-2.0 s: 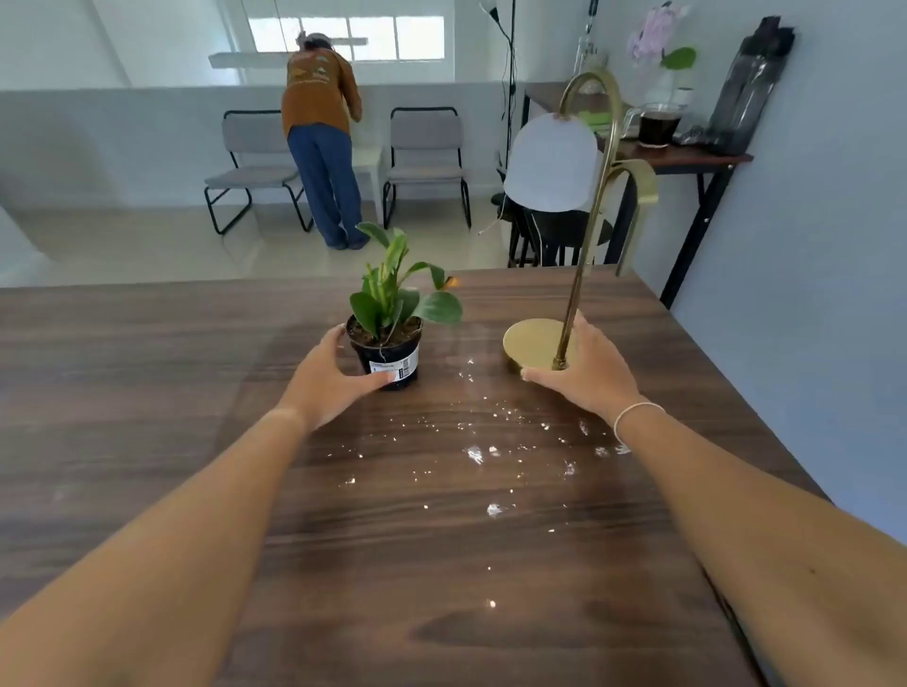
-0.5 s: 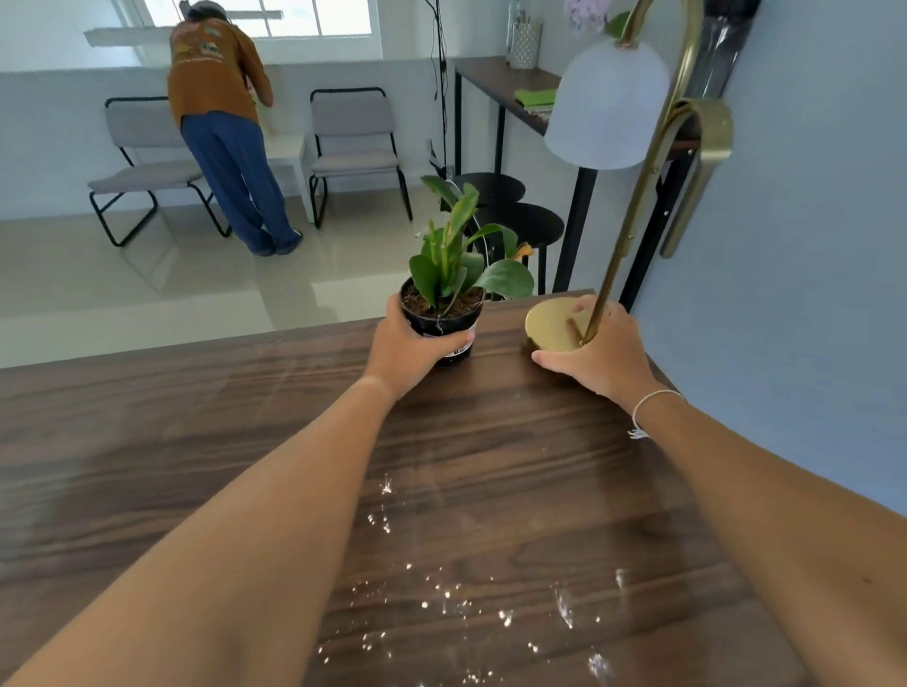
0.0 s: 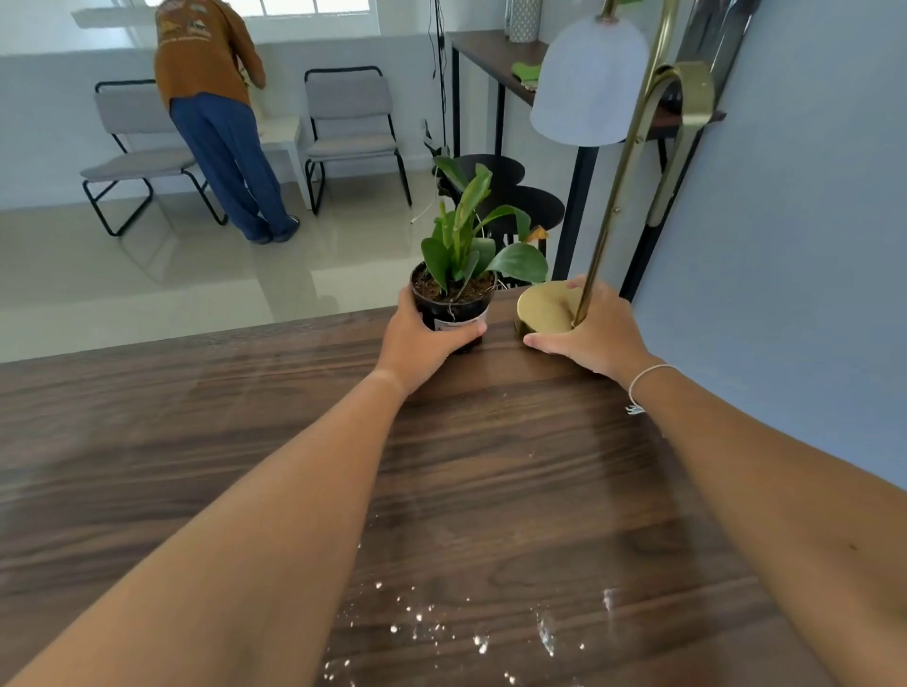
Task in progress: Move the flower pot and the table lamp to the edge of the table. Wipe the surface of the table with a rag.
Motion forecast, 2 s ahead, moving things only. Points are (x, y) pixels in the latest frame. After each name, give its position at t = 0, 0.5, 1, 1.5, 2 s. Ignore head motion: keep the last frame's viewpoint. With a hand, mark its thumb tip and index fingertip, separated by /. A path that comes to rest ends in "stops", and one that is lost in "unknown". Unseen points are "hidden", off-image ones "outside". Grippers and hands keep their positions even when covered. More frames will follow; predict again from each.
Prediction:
gold table lamp with white shade: (624, 173) (614, 194) stops
left hand: (486, 326)/(435, 282) (484, 395)/(460, 365) outside outside unknown
right hand: (523, 337)/(566, 286) (643, 384)/(645, 356) outside outside unknown

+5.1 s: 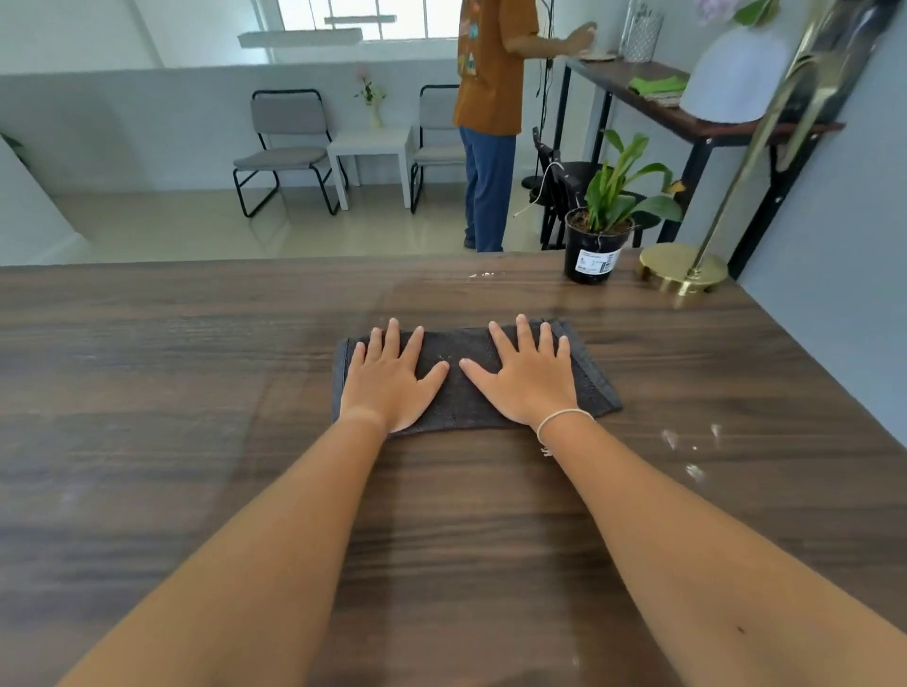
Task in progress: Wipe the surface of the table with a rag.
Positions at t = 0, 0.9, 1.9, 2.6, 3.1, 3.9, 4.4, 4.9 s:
dark gray rag: (465, 378) (413, 615) (445, 305) (400, 291) (364, 292) (332, 399) (288, 611) outside
left hand: (442, 362)/(418, 322) (363, 594)/(354, 504) (415, 285)/(408, 264) (360, 271)/(359, 252) (327, 276)/(325, 256) (284, 387)/(286, 348) (212, 607)/(222, 520) outside/(177, 678)
right hand: (463, 358)/(493, 320) (410, 582)/(502, 492) (461, 275)/(494, 253) (413, 276)/(438, 252) (373, 261)/(399, 245) (346, 378)/(387, 340) (310, 586)/(373, 495) outside/(372, 673)

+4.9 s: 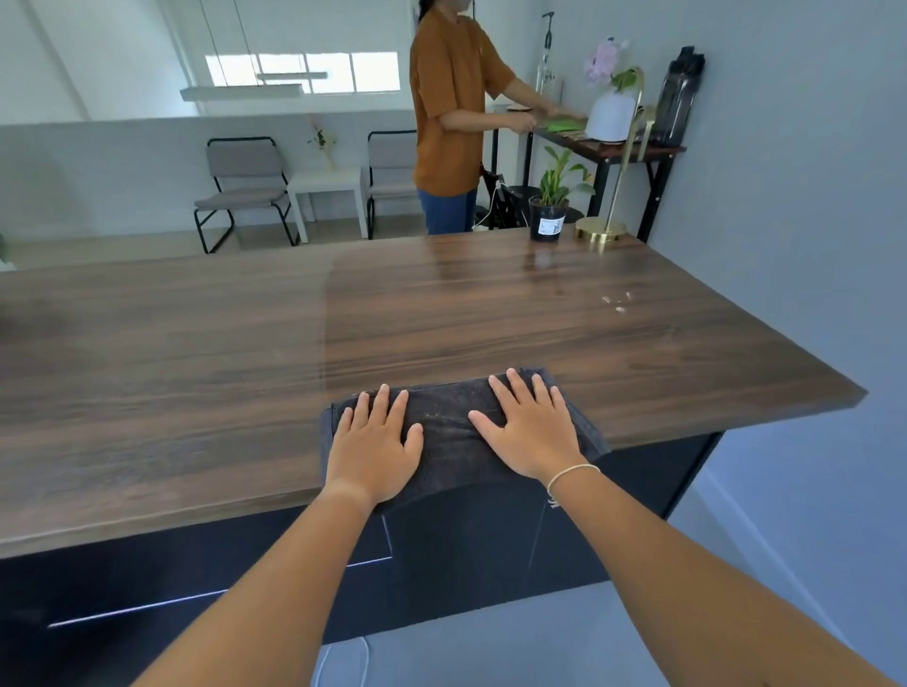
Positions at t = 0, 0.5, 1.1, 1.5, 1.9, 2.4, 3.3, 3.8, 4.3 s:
dark gray rag: (453, 436) (539, 385) (566, 289) (561, 279) (573, 295) (659, 383) (647, 344) (625, 294) (615, 278)
left hand: (416, 421)/(403, 384) (510, 364)/(496, 335) (546, 277)/(532, 260) (543, 266)/(530, 252) (553, 282)/(539, 266) (635, 370)/(606, 341) (627, 325)/(606, 303) (607, 278)/(593, 261) (602, 264)/(588, 251)
right hand: (474, 409)/(492, 373) (560, 362)/(575, 336) (579, 270)/(588, 256) (574, 262)/(582, 248) (589, 278)/(597, 264) (683, 363)/(683, 337) (668, 321)/(670, 300) (642, 276)/(651, 261) (628, 259)/(636, 248)

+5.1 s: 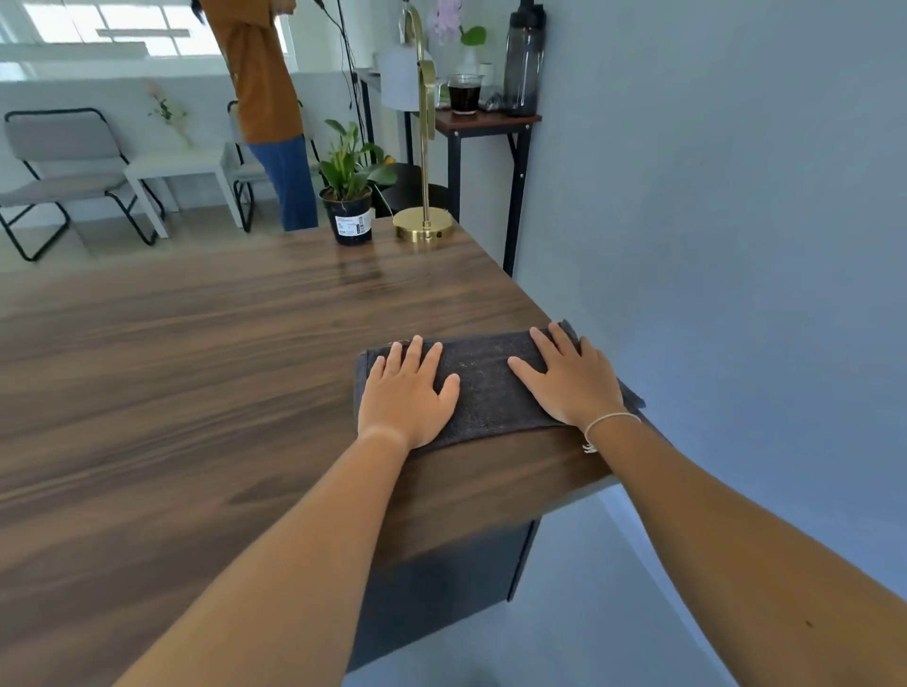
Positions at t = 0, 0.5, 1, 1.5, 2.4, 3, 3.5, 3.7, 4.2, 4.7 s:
dark gray rag: (489, 385) (426, 428) (311, 366) (258, 313) (243, 279) (252, 379) (305, 449) (325, 463) (330, 490) (330, 490)
left hand: (454, 374)/(437, 338) (368, 417)/(359, 374) (258, 338)/(245, 311) (205, 278)/(194, 259) (181, 253)/(175, 244) (175, 374)/(162, 346) (205, 460)/(193, 415) (224, 478)/(210, 426) (200, 402)/(187, 372) (314, 259)/(296, 245)
right hand: (512, 358)/(532, 327) (437, 402)/(465, 358) (315, 318)/(336, 289) (255, 265)/(273, 245) (227, 244)/(251, 234) (243, 351)/(271, 321) (291, 432)/(320, 386) (312, 452)/(341, 402) (352, 366)/(384, 334) (404, 251)/(434, 232)

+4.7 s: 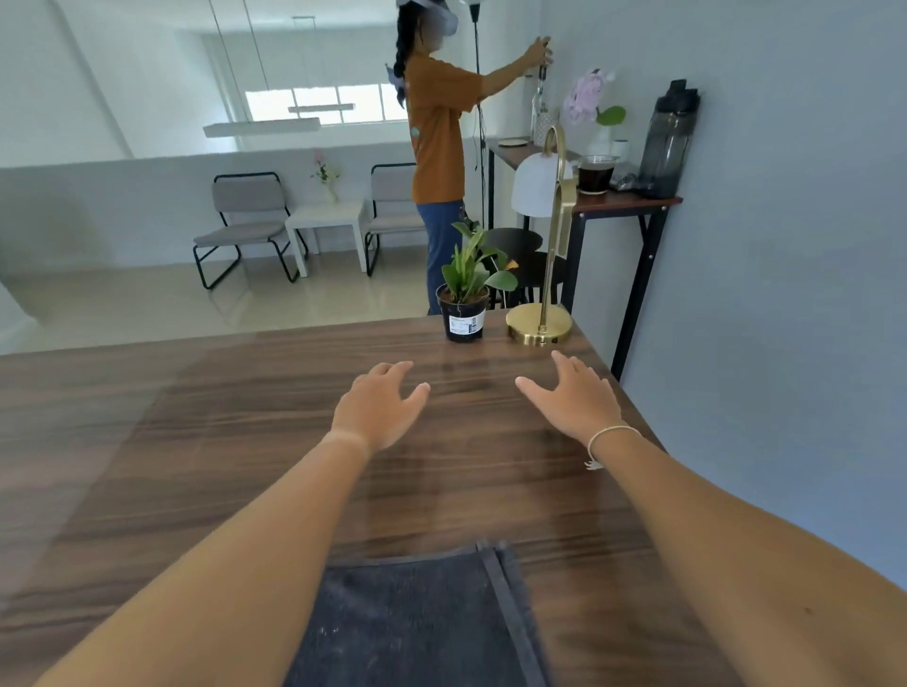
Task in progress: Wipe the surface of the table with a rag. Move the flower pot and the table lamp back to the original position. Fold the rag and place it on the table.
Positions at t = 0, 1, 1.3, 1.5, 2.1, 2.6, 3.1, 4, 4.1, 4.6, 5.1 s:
green plant in black pot: (463, 300) (464, 297) (449, 306) (414, 314) (335, 369) (327, 371) (318, 378) stops
gold table lamp with white shade: (554, 235) (566, 223) (559, 228) (533, 236) (434, 268) (440, 275) (429, 295) stops
dark gray rag: (418, 623) (418, 623) (418, 623) (418, 623) (418, 623) (418, 623) (418, 623) (400, 597) (396, 596) (389, 533) (367, 496)
left hand: (426, 384)/(410, 359) (483, 319)/(455, 300) (469, 329)/(438, 308) (438, 336)/(403, 313) (365, 391)/(324, 365) (359, 399)/(318, 372) (295, 476)/(274, 451) (230, 593)/(225, 593) (224, 599)/(220, 590) (308, 484)/(333, 465) (332, 461)/(345, 423)
right hand: (519, 377)/(554, 351) (506, 328)/(553, 293) (499, 336)/(542, 306) (474, 351)/(514, 316) (400, 403)/(435, 354) (396, 409)/(445, 358) (421, 450)/(470, 396) (490, 563)/(519, 536) (487, 562)/(507, 551) (363, 490)/(368, 487) (372, 528)/(377, 443)

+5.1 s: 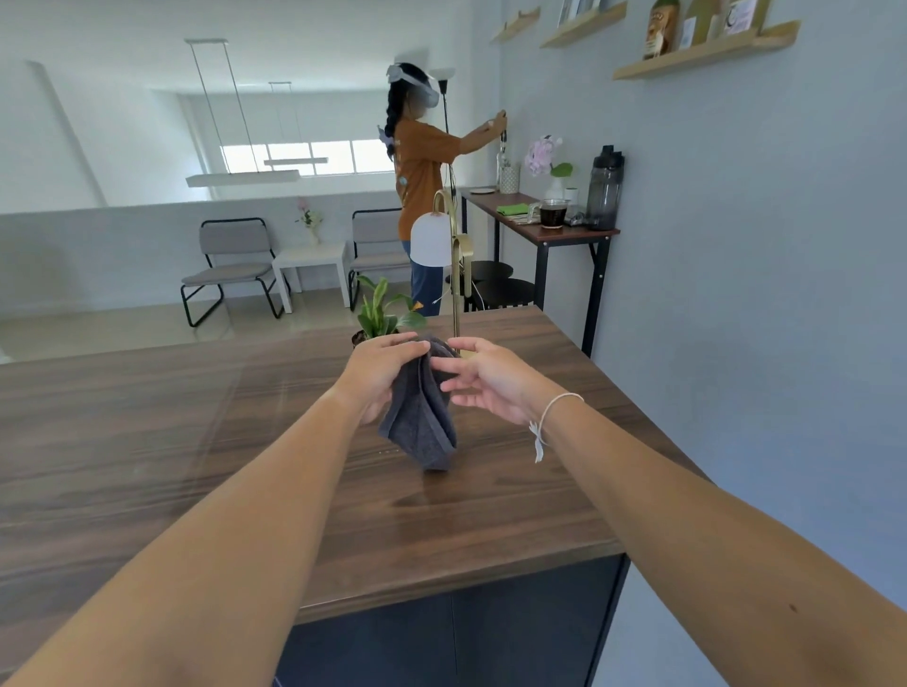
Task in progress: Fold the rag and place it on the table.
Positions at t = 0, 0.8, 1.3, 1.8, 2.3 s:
dark gray rag: (422, 407) (400, 418) (401, 483) (408, 470) (584, 457)
left hand: (427, 346)/(426, 335) (340, 373)/(350, 359) (293, 458)/(300, 432) (297, 475)/(295, 450) (387, 465)/(381, 438)
right hand: (453, 377)/(445, 345) (421, 378)/(417, 374) (341, 471)/(362, 440) (353, 460)/(368, 431) (539, 444)/(547, 420)

